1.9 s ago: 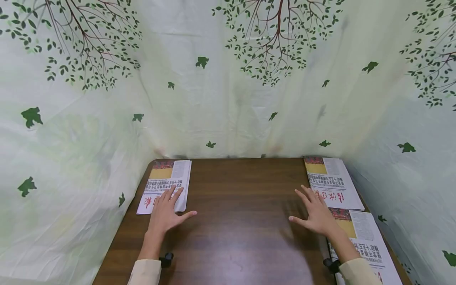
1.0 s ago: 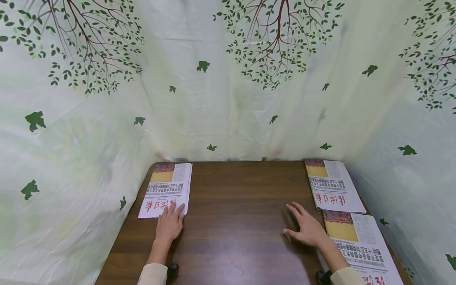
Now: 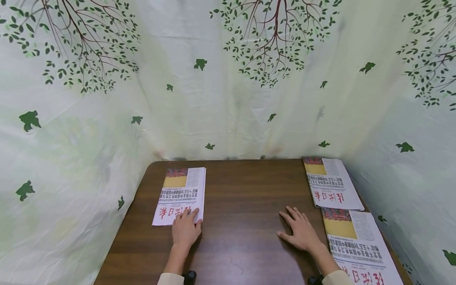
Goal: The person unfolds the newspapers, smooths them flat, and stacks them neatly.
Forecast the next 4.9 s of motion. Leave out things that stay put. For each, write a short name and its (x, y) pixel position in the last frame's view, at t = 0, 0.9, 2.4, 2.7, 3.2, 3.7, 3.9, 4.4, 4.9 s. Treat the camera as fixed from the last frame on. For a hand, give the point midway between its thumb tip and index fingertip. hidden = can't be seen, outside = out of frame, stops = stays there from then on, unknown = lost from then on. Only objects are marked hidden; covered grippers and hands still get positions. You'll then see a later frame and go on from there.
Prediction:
newspaper with red masthead: (180, 195) (212, 195) (245, 200) stops
left hand: (193, 215) (224, 217) (260, 223) (259, 223) (259, 223) (258, 223) (257, 222) (253, 227) (250, 225)
right hand: (272, 222) (268, 221) (262, 222) stops

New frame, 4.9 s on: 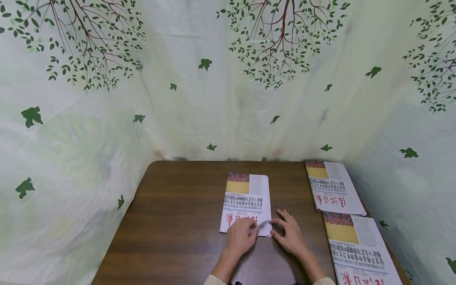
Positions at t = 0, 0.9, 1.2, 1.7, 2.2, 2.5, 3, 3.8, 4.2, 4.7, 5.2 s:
left hand: (251, 228) (257, 231) (255, 228) (249, 219) (248, 220) (246, 219) (242, 221) (235, 222) (229, 222) (223, 224) (217, 225)

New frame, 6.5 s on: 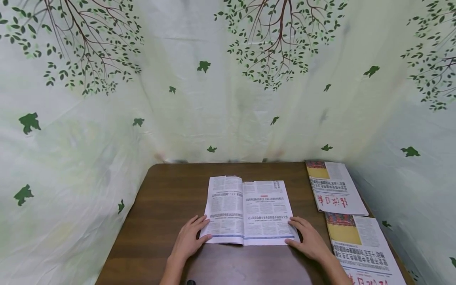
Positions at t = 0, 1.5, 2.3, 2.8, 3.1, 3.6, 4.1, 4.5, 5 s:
left hand: (203, 227) (196, 236) (196, 238) (194, 234) (193, 234) (192, 235) (199, 234) (197, 236) (198, 229)

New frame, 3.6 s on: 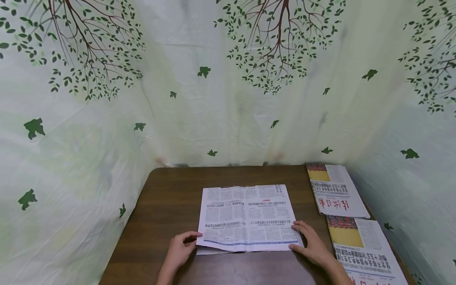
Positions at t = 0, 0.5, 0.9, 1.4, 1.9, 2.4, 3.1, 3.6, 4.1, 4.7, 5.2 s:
newspaper with red masthead: (247, 218) (247, 219) (246, 220) (246, 221) (248, 224) (249, 228) (249, 231) (249, 234) stops
left hand: (193, 238) (200, 237) (198, 239) (199, 232) (198, 231) (198, 236) (195, 231) (197, 231) (195, 226) (192, 223) (192, 216)
right hand: (283, 235) (284, 236) (284, 237) (290, 231) (289, 230) (291, 231) (292, 230) (290, 229) (292, 227) (288, 220) (291, 221)

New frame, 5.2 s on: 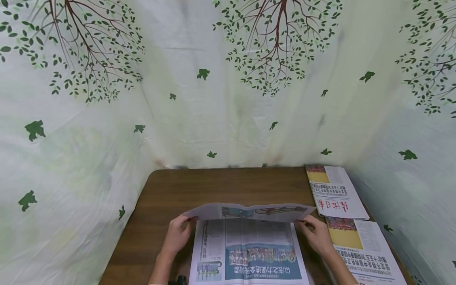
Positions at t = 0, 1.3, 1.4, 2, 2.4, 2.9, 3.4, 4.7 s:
newspaper with red masthead: (248, 237) (247, 226) stops
left hand: (191, 217) (195, 205) (195, 206) (196, 211) (195, 213) (193, 210) (196, 212) (203, 215)
right hand: (291, 222) (284, 211) stops

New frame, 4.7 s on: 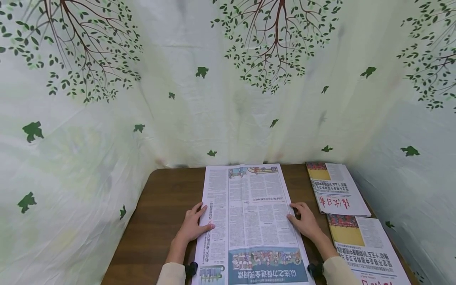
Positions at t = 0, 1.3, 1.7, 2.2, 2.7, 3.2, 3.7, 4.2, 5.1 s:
left hand: (204, 214) (202, 214) (204, 217) (232, 220) (267, 223) (275, 224) (276, 225) (277, 227) (282, 225)
right hand: (282, 209) (290, 233) (288, 237) (288, 237) (288, 237) (286, 236) (285, 235) (286, 232) (285, 231)

